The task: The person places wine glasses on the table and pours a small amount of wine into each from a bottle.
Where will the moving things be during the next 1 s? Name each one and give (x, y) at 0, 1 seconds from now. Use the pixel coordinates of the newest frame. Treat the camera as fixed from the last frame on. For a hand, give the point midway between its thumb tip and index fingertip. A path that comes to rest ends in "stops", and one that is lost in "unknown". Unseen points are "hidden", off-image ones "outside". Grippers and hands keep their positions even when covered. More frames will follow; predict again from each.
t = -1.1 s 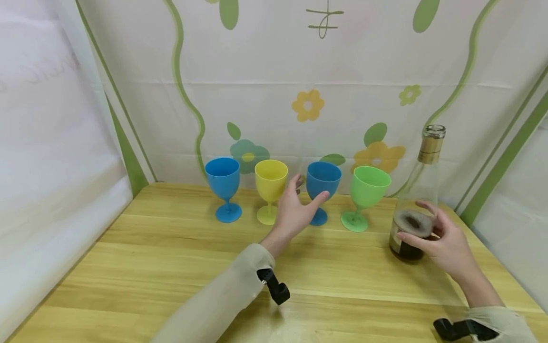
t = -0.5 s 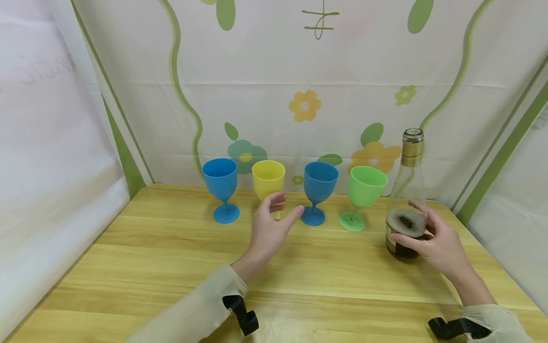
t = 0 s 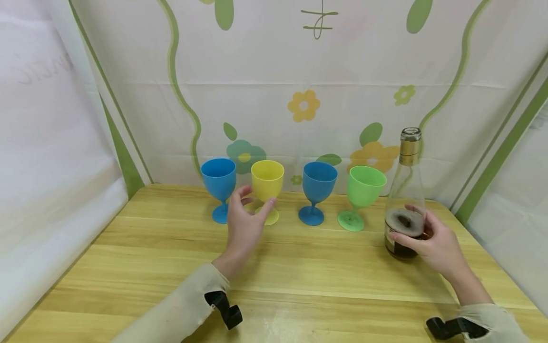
left hand: (262, 193) (260, 174)

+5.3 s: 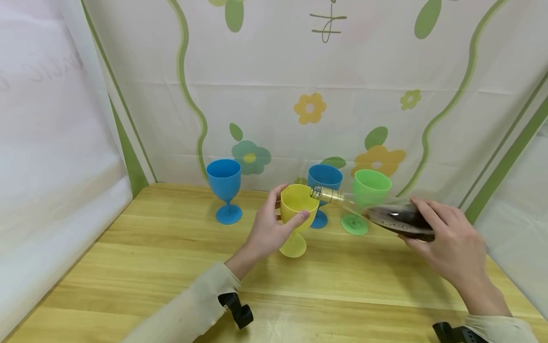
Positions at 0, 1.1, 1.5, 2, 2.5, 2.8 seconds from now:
clear glass wine bottle: (383, 213) (389, 209) (390, 208) stops
right hand: (412, 220) (420, 215) (422, 214) stops

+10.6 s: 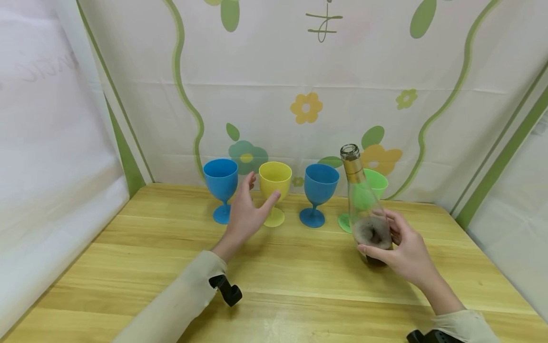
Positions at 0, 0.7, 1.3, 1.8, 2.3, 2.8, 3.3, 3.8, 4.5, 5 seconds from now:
clear glass wine bottle: (366, 212) (364, 210) (359, 213) (356, 215) (355, 215) (349, 216) (335, 215) (319, 209) (310, 207) (308, 205)
blue plastic goblet: (223, 186) (223, 186) (223, 186) (222, 186) (223, 187) (227, 194) (230, 196) stops
left hand: (265, 182) (248, 193) (208, 179) (214, 168) (215, 169) (218, 176) (222, 178) (223, 181) stops
right hand: (370, 230) (366, 228) (366, 230) (370, 230) (373, 230) (367, 231) (353, 229) (339, 223) (330, 218) (329, 214)

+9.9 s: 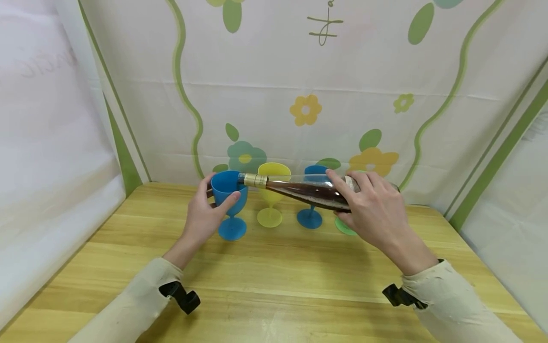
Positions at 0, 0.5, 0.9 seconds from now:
clear glass wine bottle: (314, 191) (310, 197) (306, 203)
right hand: (334, 195) (331, 203) (327, 213)

